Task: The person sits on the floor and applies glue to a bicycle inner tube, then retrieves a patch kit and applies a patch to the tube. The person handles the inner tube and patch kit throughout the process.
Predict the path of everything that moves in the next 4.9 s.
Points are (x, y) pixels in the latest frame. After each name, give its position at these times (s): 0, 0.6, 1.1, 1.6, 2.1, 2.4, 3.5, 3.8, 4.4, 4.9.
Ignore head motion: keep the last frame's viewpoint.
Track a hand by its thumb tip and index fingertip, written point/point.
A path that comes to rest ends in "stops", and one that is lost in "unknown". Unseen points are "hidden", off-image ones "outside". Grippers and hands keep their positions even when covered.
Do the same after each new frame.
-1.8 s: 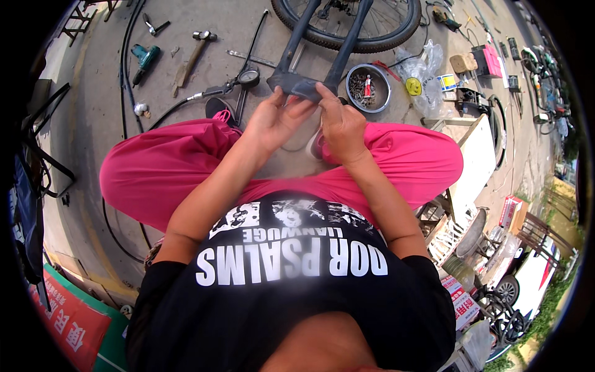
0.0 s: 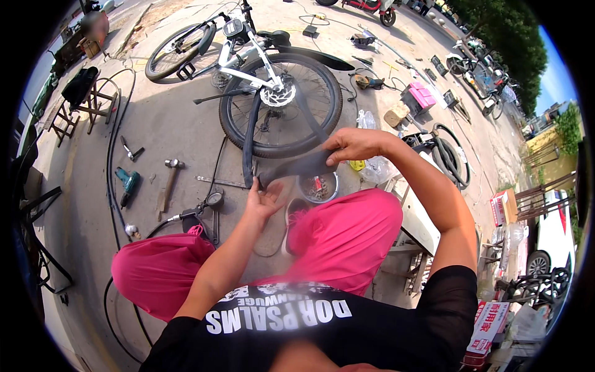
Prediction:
black bicycle inner tube: (299, 166) (305, 176) (300, 190) (302, 185) (314, 165) (316, 162) (305, 185) stops
small red glue tube: (318, 184) (318, 184) (318, 184) (318, 184) (318, 184) (313, 188) (348, 191) hidden hidden hidden
left hand: (252, 176)/(268, 178) (255, 166)/(259, 169) (258, 190)/(262, 191) (265, 183)/(264, 180) (299, 173)/(297, 172) (299, 165)/(298, 165) (273, 184)/(274, 175) (232, 168)/(232, 161) (245, 219)/(247, 210) (228, 218)/(230, 201)
right hand: (330, 163)/(326, 158) (355, 173)/(353, 171) (344, 178)/(341, 178) (348, 175)/(346, 175) (326, 193)/(328, 187) (313, 196)/(313, 188) (350, 193)/(349, 190) (384, 192)/(385, 189) (379, 206)/(381, 199) (385, 238)/(384, 232)

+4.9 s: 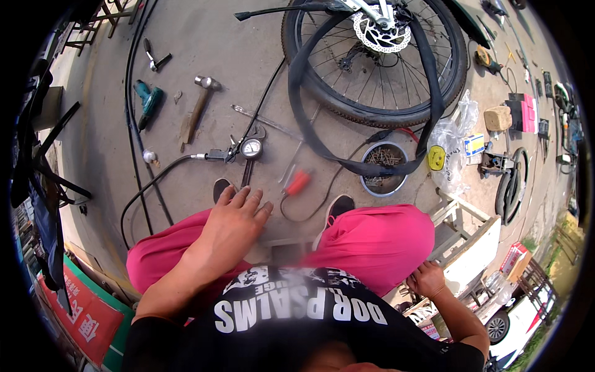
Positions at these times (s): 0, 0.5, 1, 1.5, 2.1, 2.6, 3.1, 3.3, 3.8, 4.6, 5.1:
red and black patch kit box: hidden hidden hidden hidden hidden hidden hidden hidden (178, 277) outside hidden
left hand: (260, 229)/(267, 205) (298, 258)/(307, 244) (208, 280)/(234, 270) outside outside outside outside outside outside outside outside
right hand: (411, 276)/(414, 271) (411, 275)/(416, 272) (393, 251)/(390, 242) (499, 262)/(505, 254) (48, 151)/(45, 137) (59, 256)/(60, 246) (92, 281)/(95, 278) (128, 288)/(130, 285) (171, 271)/(174, 268) outside unknown

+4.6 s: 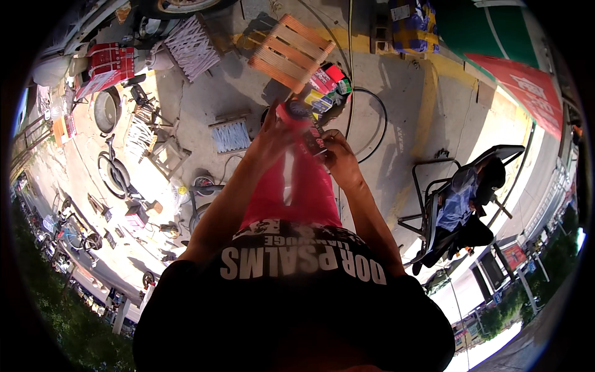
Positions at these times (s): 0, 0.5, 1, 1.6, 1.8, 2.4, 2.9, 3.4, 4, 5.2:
red and black patch kit box: (305, 126) (255, 161) (246, 179) (230, 225) (222, 194) (203, 137) (191, 129) (212, 118) (186, 132) (205, 111)
sheet of black tire patches: hidden hidden hidden hidden hidden hidden hidden (263, 166) (256, 145) (252, 155)
left hand: (280, 122)/(284, 100) (224, 99)/(254, 86) (208, 117)/(230, 101) (169, 134)/(263, 107) (189, 136)/(287, 124) (172, 125)/(278, 84) (179, 159)/(270, 96) (185, 125)/(254, 103) (179, 135)/(224, 106) (235, 128)/(246, 109)
right hand: (325, 146)/(321, 139) (292, 173)/(302, 149) (295, 184)/(298, 181) (304, 225)/(300, 237) (295, 213)/(291, 216) (291, 196)/(298, 173) (287, 168)/(303, 146) (283, 172)/(281, 168) (274, 150)/(273, 141) (261, 148)/(257, 143)

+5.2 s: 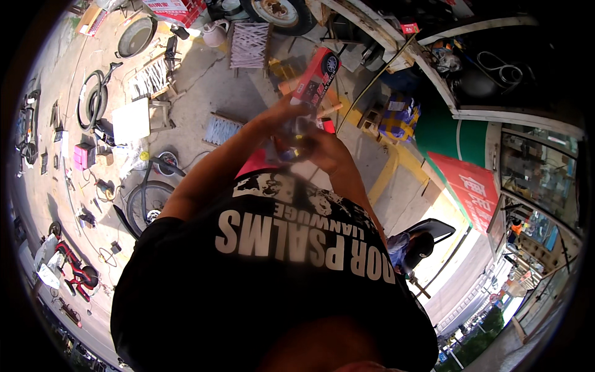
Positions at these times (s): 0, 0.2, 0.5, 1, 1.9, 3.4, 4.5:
red and black patch kit box: (314, 82) (299, 74) (278, 75) (315, 71) (285, 111) (339, 100) (339, 100)
sheet of black tire patches: (296, 128) (300, 122) (318, 131) (325, 107) (325, 166) (342, 128) (348, 138)
left hand: (308, 104)/(311, 100) (288, 93)/(299, 97) (273, 80)/(293, 84) (309, 97)/(307, 82) (278, 121)/(278, 119) (315, 142)/(322, 123) (340, 123)/(351, 103)
right hand: (308, 125)/(301, 124) (310, 133)/(301, 128) (332, 144)/(326, 139) (342, 121)/(337, 117) (336, 174)/(331, 173) (339, 138)/(340, 122) (357, 132)/(352, 133)

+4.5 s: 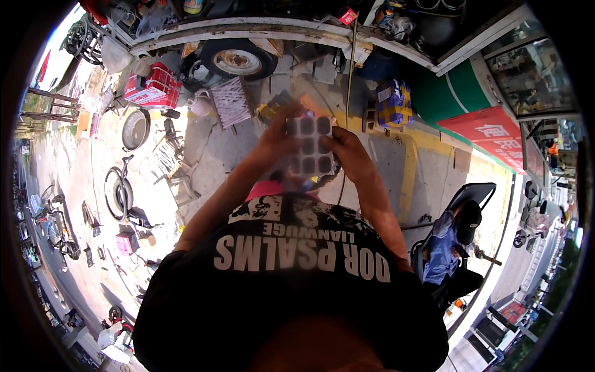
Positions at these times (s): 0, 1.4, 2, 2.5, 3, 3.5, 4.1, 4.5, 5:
sheet of black tire patches: (317, 146) (320, 169) (328, 172) (338, 150) (341, 144) (340, 147) stops
left hand: (301, 137)/(304, 115) (313, 126)/(313, 132) (312, 132)/(313, 136) (311, 120)/(315, 113) (322, 131)/(329, 132) (326, 129)/(326, 125) (328, 132)/(328, 126) (321, 131)/(323, 133) (321, 136)/(324, 135)
right hand: (323, 138)/(321, 141) (323, 140)/(323, 137) (322, 152)/(319, 145) (338, 140)/(328, 134) (339, 137)/(336, 133) (343, 137)/(339, 133) (338, 138)/(336, 136) (336, 144)/(333, 138) (339, 145)/(335, 139)

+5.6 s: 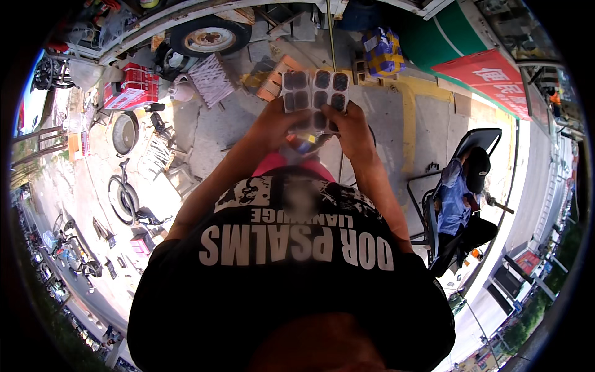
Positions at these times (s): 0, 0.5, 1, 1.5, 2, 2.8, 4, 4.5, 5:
red and black patch kit box: (291, 80) (291, 80) (291, 80) (291, 80) (288, 88) (307, 81) (296, 72) (296, 70) (308, 68)
sheet of black tire patches: (329, 100) (364, 92) (341, 120) (324, 155) (324, 159) (335, 105) (335, 120) (349, 130) (359, 137)
sheet of black tire patches: (297, 97) (294, 90) (314, 129) (312, 142) (312, 149) (347, 109) (316, 103) (324, 106) (334, 108)
left hand: (306, 108)/(309, 103) (294, 94)/(300, 91) (316, 128)/(317, 120) (310, 155)/(321, 139) (283, 100)/(279, 99) (308, 89)/(312, 89) (289, 68)/(311, 71) (286, 61)/(312, 66) (298, 60)/(322, 67)
right hand: (326, 108)/(322, 104) (363, 96)/(360, 91) (341, 125)/(337, 120) (325, 156)/(322, 153) (324, 161)/(324, 160) (339, 115)/(336, 109) (335, 126)/(331, 133) (346, 141)/(342, 137) (362, 145)/(353, 141)

